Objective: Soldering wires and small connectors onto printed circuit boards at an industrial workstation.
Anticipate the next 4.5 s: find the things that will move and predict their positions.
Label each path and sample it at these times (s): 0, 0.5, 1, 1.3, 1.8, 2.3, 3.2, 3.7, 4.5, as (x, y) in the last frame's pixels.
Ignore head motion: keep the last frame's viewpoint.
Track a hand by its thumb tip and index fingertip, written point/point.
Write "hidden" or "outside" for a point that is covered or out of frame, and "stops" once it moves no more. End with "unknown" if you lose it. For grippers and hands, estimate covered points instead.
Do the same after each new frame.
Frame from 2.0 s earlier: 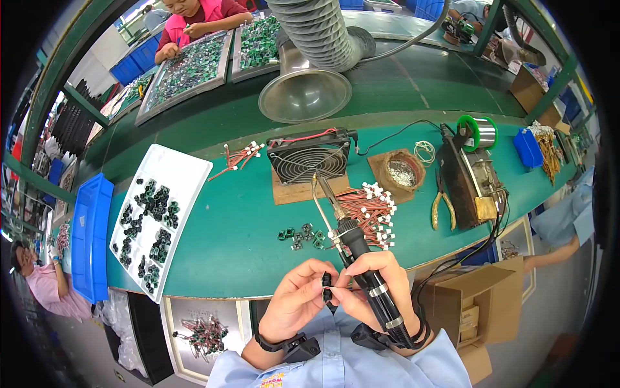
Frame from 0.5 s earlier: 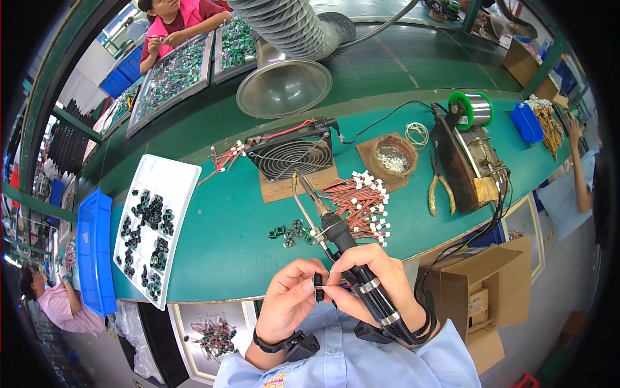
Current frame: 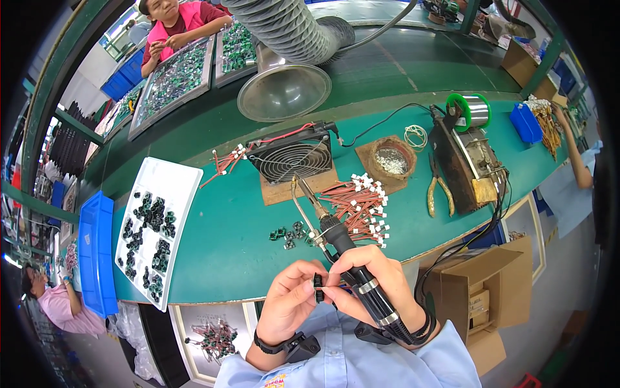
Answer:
black soldering iron with solder feed tube: (341, 244) (342, 243) (343, 245) (344, 247) (356, 243) (357, 247) (422, 221) (379, 303) hidden
small green circuit board: (319, 287) (320, 288) (322, 288) (324, 291) (336, 290) (326, 284) (322, 267) (315, 261) (317, 261)
red and black wire with white connector: (336, 286) (339, 285) (340, 287) (341, 289) (355, 284) (352, 269) (348, 249) (336, 240) (336, 241)
left hand: (305, 284)/(320, 274) (307, 284)/(321, 274) (309, 284)/(324, 274) (310, 288)/(325, 278) (326, 289)/(329, 276) (325, 288)/(327, 280) (308, 267)/(308, 269) (307, 261)/(306, 262) (310, 261)/(309, 262)

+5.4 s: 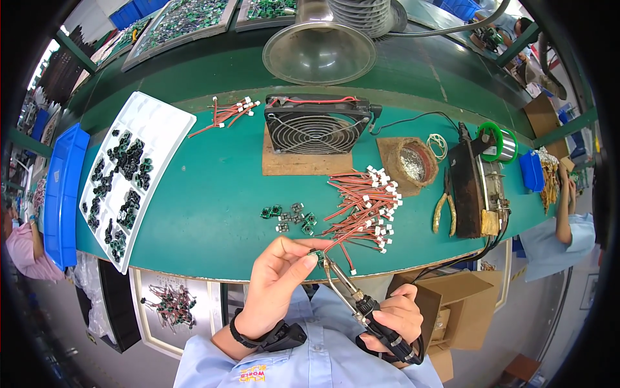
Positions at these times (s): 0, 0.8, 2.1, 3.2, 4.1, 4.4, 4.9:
black soldering iron with solder feed tube: (370, 312) (442, 251) (402, 230) (371, 253) (358, 252) stops
small green circuit board: (318, 258) (318, 264) (282, 258) (319, 281) stops
red and black wire with white connector: (345, 239) (350, 246) (306, 234) (342, 274) (330, 278) stops
red and black wire with white connector: hidden hidden (371, 238) (355, 299) (349, 307) stops
left hand: (312, 259)/(308, 256) (304, 260)/(304, 259) (271, 256)/(272, 250) (305, 277)/(320, 261) stops
right hand: (356, 336)/(373, 313) (426, 258)/(446, 237) (363, 250)/(377, 243) (337, 302)/(362, 272) (326, 307)/(351, 278) (327, 306)/(352, 274) (330, 306)/(357, 273)

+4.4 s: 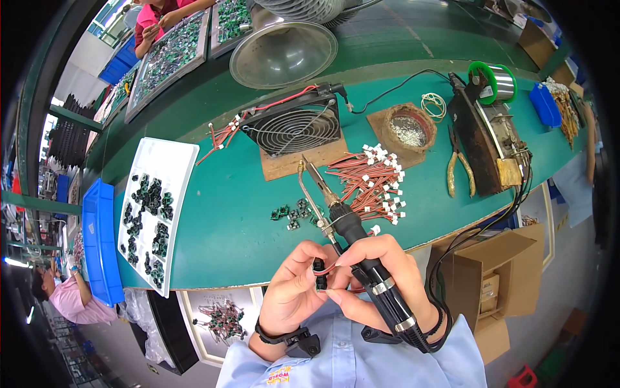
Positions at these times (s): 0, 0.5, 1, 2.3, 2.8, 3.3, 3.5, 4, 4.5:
black soldering iron with solder feed tube: (352, 233) (353, 231) (355, 229) (367, 225) (401, 222) (406, 222) (419, 240) (384, 292) (384, 293)
small green circuit board: (320, 274) (322, 273) (323, 275) (326, 275) (318, 270) (317, 266) (294, 243) (295, 239) (301, 242)
red and black wire with white connector: (335, 265) (337, 264) (339, 265) (345, 265) (342, 251) (345, 250) (304, 224) stops
red and black wire with white connector: (353, 291) (356, 289) (359, 288) (362, 278) (356, 275) (353, 276) (330, 230) (326, 223) (330, 224)
left hand: (308, 272)/(320, 256) (309, 270)/(321, 255) (311, 272)/(321, 255) (318, 281)/(321, 261) (312, 267)/(322, 261) (308, 261)/(322, 257) (296, 247)/(305, 240) (297, 242)/(302, 234) (305, 245)/(301, 242)
right hand: (333, 294)/(346, 258) (335, 294)/(350, 256) (339, 293)/(351, 255) (341, 286)/(352, 251) (358, 277)/(383, 241) (370, 279)/(395, 244) (391, 292)/(425, 241) (377, 319)/(386, 294) unknown

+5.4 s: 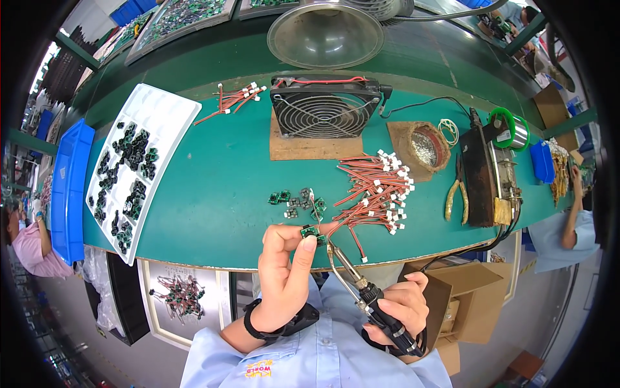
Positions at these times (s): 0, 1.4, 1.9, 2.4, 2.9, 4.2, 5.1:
black soldering iron with solder feed tube: (373, 301) (423, 255) (374, 225) (389, 222) (397, 223) (388, 230) (380, 237)
small green circuit board: hidden (230, 224) (185, 215) stops
small green circuit board: (319, 206) (319, 206) (319, 206) (320, 211) (330, 263) (341, 282) (339, 282)
red and black wire with white connector: hidden (239, 206) (196, 195) stops
red and black wire with white connector: hidden (260, 215) (202, 197) stops
red and black wire with white connector: (356, 242) (356, 242) (358, 240) (360, 238) (363, 247) (370, 277) (369, 288)
right hand: (360, 324)/(376, 303) (393, 272)/(413, 258) (364, 252)/(363, 239) (364, 245)/(371, 231) (360, 252)/(382, 231) (356, 282)/(384, 247) (347, 288)/(376, 261)

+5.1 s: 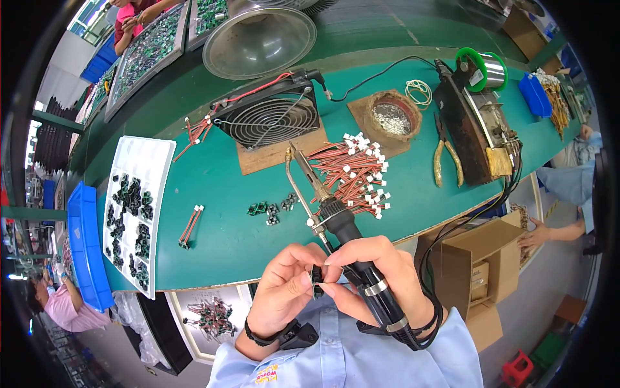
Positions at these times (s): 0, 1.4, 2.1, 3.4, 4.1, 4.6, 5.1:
black soldering iron with solder feed tube: (344, 228) (346, 225) (348, 225) (379, 287) stops
small green circuit board: (317, 280) (318, 282) (322, 281) (305, 243) stops
red and black wire with white connector: (339, 283) (344, 281) (347, 278) (325, 218) stops
left hand: (304, 276)/(317, 262) (308, 278)/(313, 263) (313, 282)/(316, 267) (295, 241)/(295, 239) stops
right hand: (324, 285)/(339, 255) (328, 284)/(342, 251) (335, 285)/(344, 253) (373, 315)/(381, 291) (371, 313)/(380, 289) (369, 314)/(378, 291) (369, 315)/(378, 295)

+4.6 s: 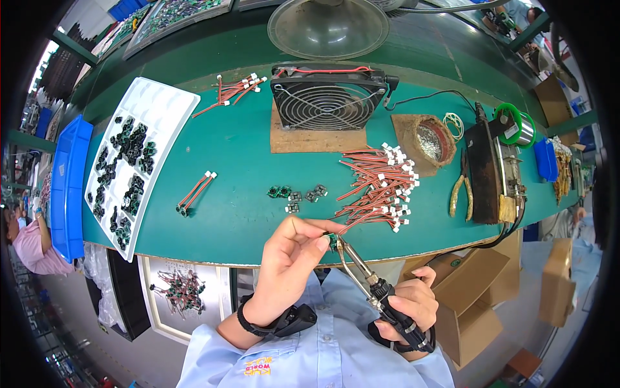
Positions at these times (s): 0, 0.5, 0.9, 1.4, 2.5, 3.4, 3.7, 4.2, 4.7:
black soldering iron with solder feed tube: (384, 296) (381, 299) (383, 300) (463, 234) (402, 190) (427, 229) (412, 230) (396, 227) (387, 231)
small green circuit board: (331, 242) (328, 242) (329, 242) (324, 263) (272, 238) (325, 250) (330, 255) (333, 260) (332, 264)
red and black wire with white connector: (358, 222) (355, 222) (355, 219) (367, 248) (297, 212) (356, 243) (363, 242) (356, 254) (351, 259)
red and black wire with white connector: hidden hidden hidden hidden (376, 194) (385, 269) (369, 266) (371, 280) (364, 287)
left hand: (324, 239)/(321, 237) (322, 240)/(319, 237) (321, 240)/(317, 240) (310, 251)/(312, 248) (258, 234)/(258, 234) (324, 256)/(321, 237) (327, 259)/(322, 236) (317, 256)/(335, 236) (314, 264)/(336, 245)
right hand: (370, 321)/(386, 300) (368, 322)/(385, 304) (373, 323)/(390, 304) (451, 248)/(470, 233) (378, 206)/(387, 195) (370, 267)/(413, 239) (362, 267)/(401, 251) (349, 281)/(388, 248) (340, 287)/(381, 255)

